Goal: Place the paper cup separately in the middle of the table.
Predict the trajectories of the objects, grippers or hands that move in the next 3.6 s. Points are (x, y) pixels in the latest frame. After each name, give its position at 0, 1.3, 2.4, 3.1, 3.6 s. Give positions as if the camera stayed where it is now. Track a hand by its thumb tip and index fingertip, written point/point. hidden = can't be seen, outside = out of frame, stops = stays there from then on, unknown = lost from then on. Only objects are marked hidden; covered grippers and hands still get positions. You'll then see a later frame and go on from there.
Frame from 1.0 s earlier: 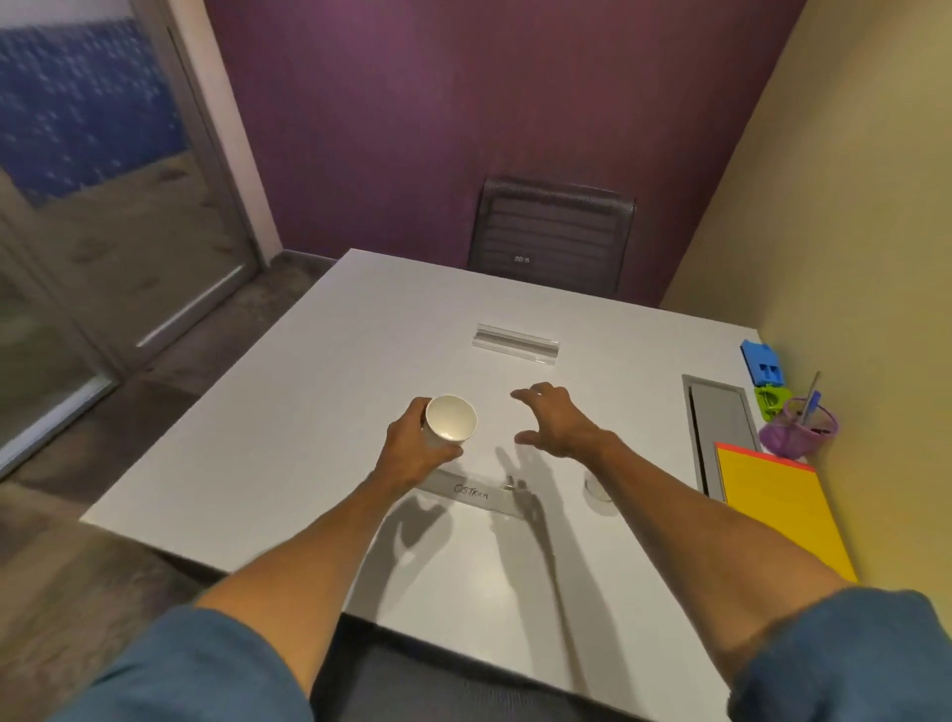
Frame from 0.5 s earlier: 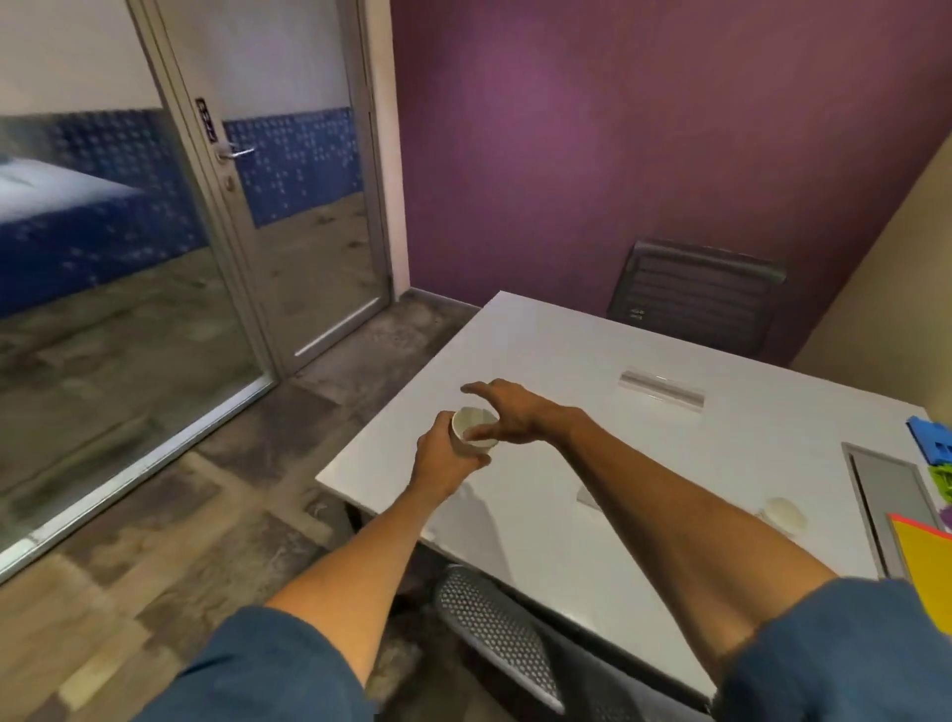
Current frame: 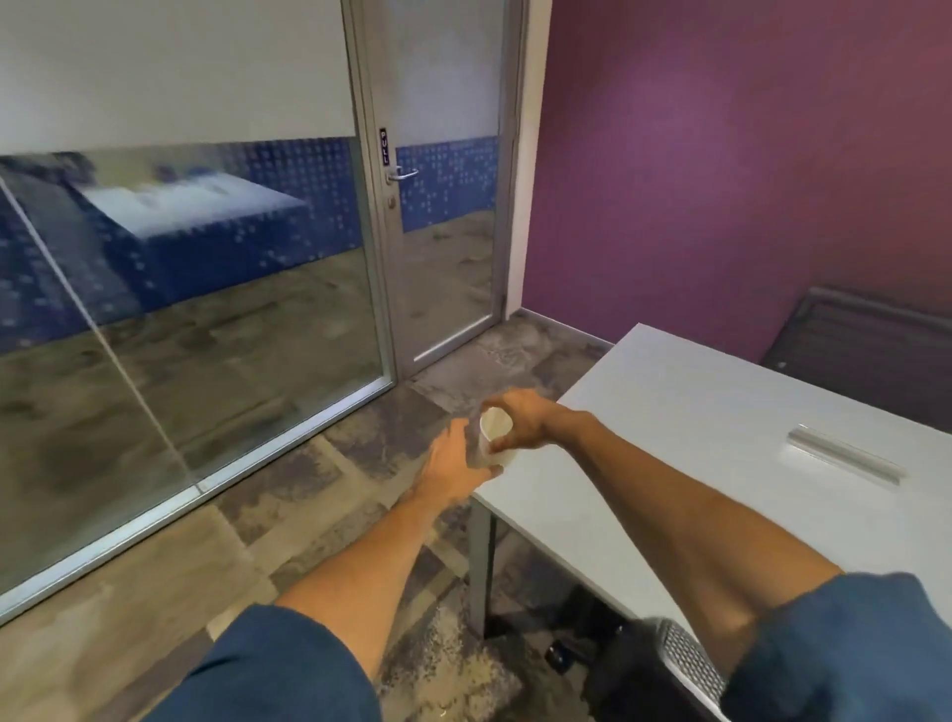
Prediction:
white paper cup: (495, 433) (485, 345) (640, 373) (743, 404) (756, 417)
left hand: (504, 467)/(466, 422) (466, 344)/(474, 317) (614, 359)/(639, 346) (694, 383)/(726, 378) (701, 389)/(732, 387)
right hand: (489, 449)/(485, 408) (471, 347)/(490, 333) (624, 371)/(655, 369) (729, 399)/(764, 406) (741, 410)/(778, 420)

